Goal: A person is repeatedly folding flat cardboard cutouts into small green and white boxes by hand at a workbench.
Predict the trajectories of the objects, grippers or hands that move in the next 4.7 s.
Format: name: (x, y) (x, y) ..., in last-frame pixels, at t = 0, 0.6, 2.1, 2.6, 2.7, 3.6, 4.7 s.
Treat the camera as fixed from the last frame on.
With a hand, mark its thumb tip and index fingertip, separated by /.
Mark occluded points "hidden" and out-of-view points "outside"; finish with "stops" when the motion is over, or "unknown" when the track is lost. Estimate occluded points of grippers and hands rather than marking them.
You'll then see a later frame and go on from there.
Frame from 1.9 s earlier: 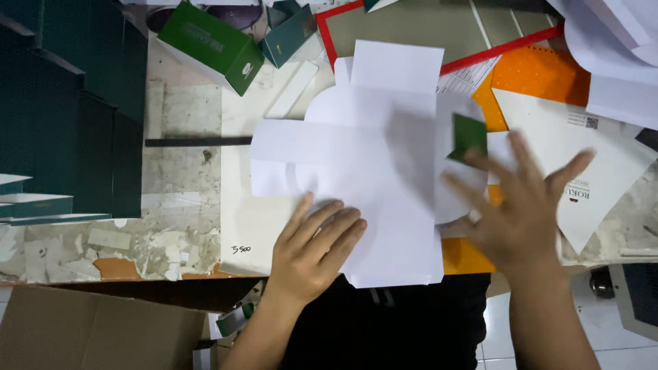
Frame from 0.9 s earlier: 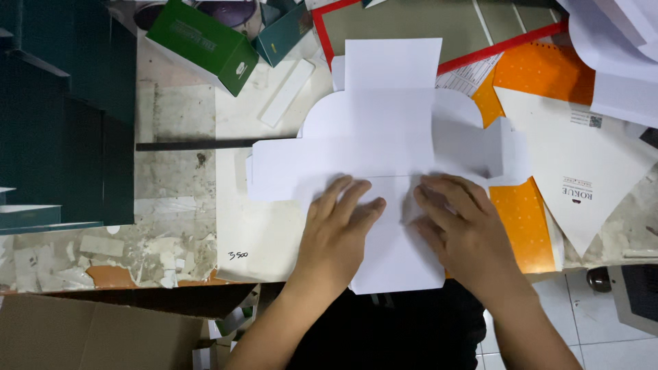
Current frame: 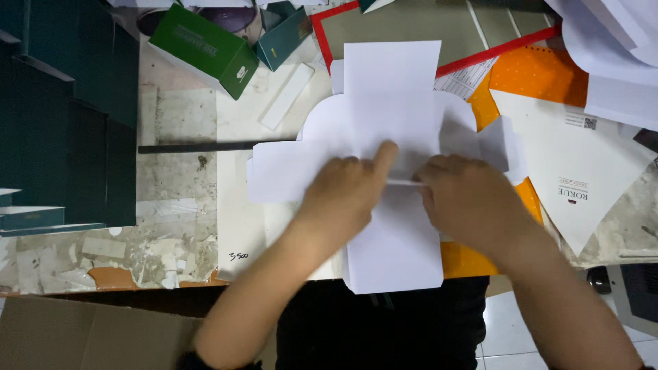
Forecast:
green and white cardboard box cutout: (389, 154) (388, 147) (390, 147) (388, 145) (389, 145) (368, 168) (369, 141)
left hand: (347, 194)/(383, 157) (362, 163)/(371, 129) (415, 178)/(405, 141) (386, 183)/(349, 133) (388, 184)/(348, 133) (358, 242)/(365, 241) (365, 220)/(373, 212)
right hand: (430, 188)/(427, 187) (396, 169)/(402, 135) (419, 178)/(420, 137) (412, 171)/(427, 131) (408, 173)/(415, 133) (416, 244)/(409, 206) (390, 223)/(407, 200)

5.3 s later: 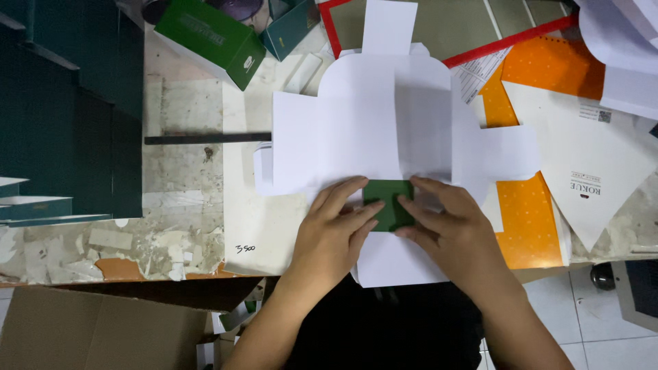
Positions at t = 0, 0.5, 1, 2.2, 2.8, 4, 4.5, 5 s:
green and white cardboard box cutout: (378, 134) (379, 132) (381, 134) (379, 118) (380, 114) (384, 117) (407, 170) (408, 195)
left hand: (374, 217)/(383, 206) (373, 214)/(383, 199) (379, 214)/(395, 190) (372, 168)/(379, 134) (389, 170)/(390, 132) (405, 167)/(389, 115) (482, 301)/(487, 262) (308, 238)/(311, 174)
right hand: (400, 227)/(400, 199) (397, 226)/(398, 201) (391, 230)/(403, 195) (383, 178)/(381, 142) (403, 187)/(393, 155) (461, 181)/(449, 146) (473, 215)/(472, 200) (488, 228)/(505, 209)

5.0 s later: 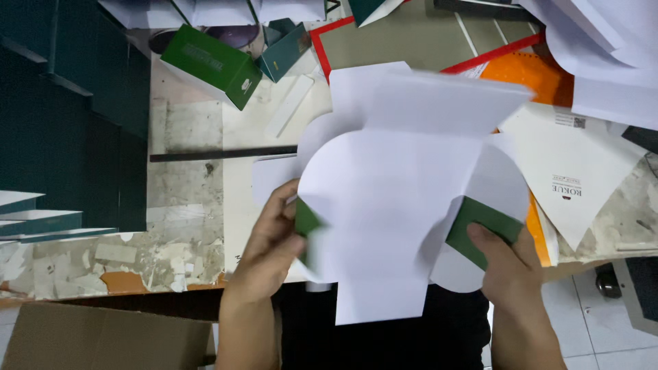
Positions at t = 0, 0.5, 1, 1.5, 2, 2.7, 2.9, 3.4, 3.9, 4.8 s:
green and white cardboard box cutout: (396, 200) (388, 206) (390, 219) (390, 221) (391, 222) (391, 224) (390, 224) (393, 225) (395, 226) (405, 253)
left hand: (300, 240)/(303, 182) (328, 223)/(346, 169) (349, 213)/(351, 169) (342, 216)/(336, 165) (349, 188)/(366, 168) (345, 180)/(359, 169) (345, 175)/(358, 175) (357, 164)/(367, 173) (358, 165)/(368, 179) (382, 210)/(395, 196)
right hand: (475, 230)/(491, 212) (444, 212)/(444, 181) (437, 180)/(434, 168) (431, 241)/(447, 206) (434, 202)/(434, 177) (445, 188)/(427, 163) (441, 185)/(428, 170) (441, 177)/(437, 175) (443, 173)/(440, 170) (441, 188)/(438, 203)

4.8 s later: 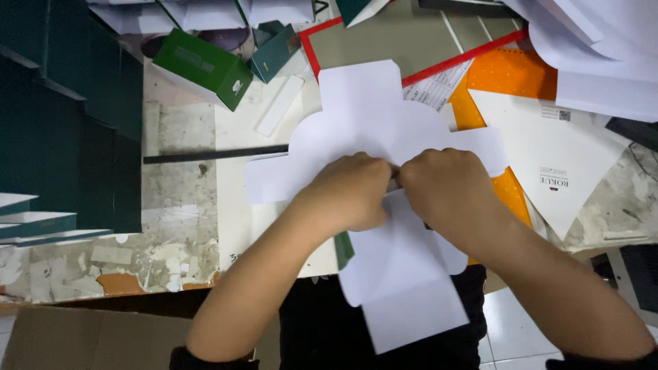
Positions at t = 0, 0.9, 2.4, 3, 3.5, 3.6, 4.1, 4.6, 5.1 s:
green and white cardboard box cutout: (396, 247) (377, 176) (387, 204) (390, 203) (393, 205) (396, 205) (398, 160) (382, 154) (395, 180)
left hand: (371, 204)/(384, 191) (329, 193)/(307, 157) (356, 243)/(346, 199) (350, 186)/(359, 182) (356, 184)/(367, 188) (377, 196)/(381, 190) (368, 184)/(348, 108) (357, 189)/(327, 114) (389, 182)/(374, 133)
right hand: (430, 182)/(427, 197) (426, 205)/(439, 160) (434, 252)/(427, 183) (430, 188)/(423, 186) (428, 181)/(424, 184) (423, 181)/(413, 178) (408, 157)/(414, 137) (403, 173)/(406, 157) (428, 149)/(414, 117)

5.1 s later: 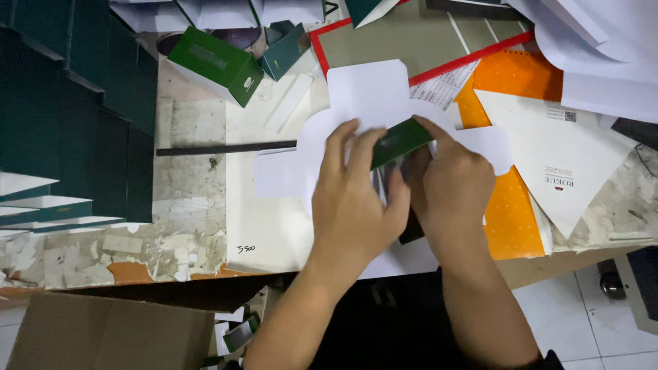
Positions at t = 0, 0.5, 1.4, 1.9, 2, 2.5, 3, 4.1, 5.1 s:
green and white cardboard box cutout: (401, 175) (401, 196) (392, 176) (392, 195) (393, 197) (356, 160) (417, 158) (400, 207) (391, 203)
left hand: (395, 175)/(382, 128) (372, 156)/(387, 147) (354, 188)/(349, 133) (352, 203)/(360, 147) (354, 205)/(362, 149) (342, 157)/(318, 101) (397, 180)/(354, 121) (384, 161)/(394, 140) (362, 173)/(360, 139)
right hand: (434, 146)/(420, 115) (412, 163)/(412, 125) (417, 160)/(442, 101) (409, 158)/(386, 134) (412, 159)/(388, 133) (392, 173)/(440, 91) (463, 139)/(451, 103) (410, 166)/(429, 113) (393, 181)/(395, 155)

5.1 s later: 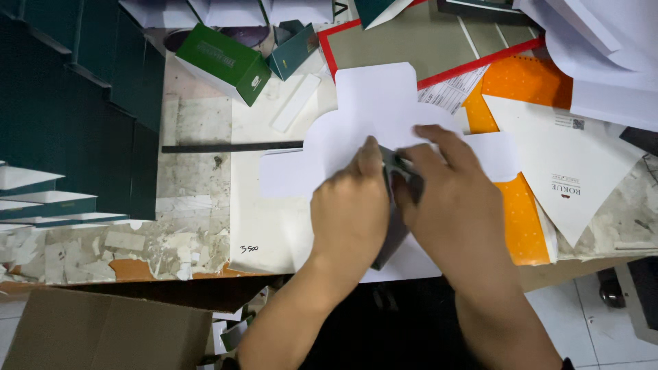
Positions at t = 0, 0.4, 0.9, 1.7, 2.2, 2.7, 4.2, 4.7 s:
green and white cardboard box cutout: (398, 206) (398, 216) (368, 239) (152, 330) hidden hidden hidden hidden
green and white cardboard box cutout: (388, 165) (388, 165) (388, 165) (387, 168) (387, 168) (388, 165) (385, 161) (381, 153)
left hand: (369, 174)/(367, 140) (370, 179)/(368, 154) (334, 188)/(358, 154) (185, 317)/(117, 307) (348, 259)/(370, 231) (345, 241)/(368, 215) (353, 201)/(390, 148) (360, 174)/(362, 142)
right hand: (401, 183)/(404, 157) (393, 180)/(383, 167) (377, 187)/(399, 181) (412, 286)/(398, 232) (414, 262)/(408, 235) (438, 249)/(414, 217) (425, 197)/(410, 190) (410, 159)/(417, 126)

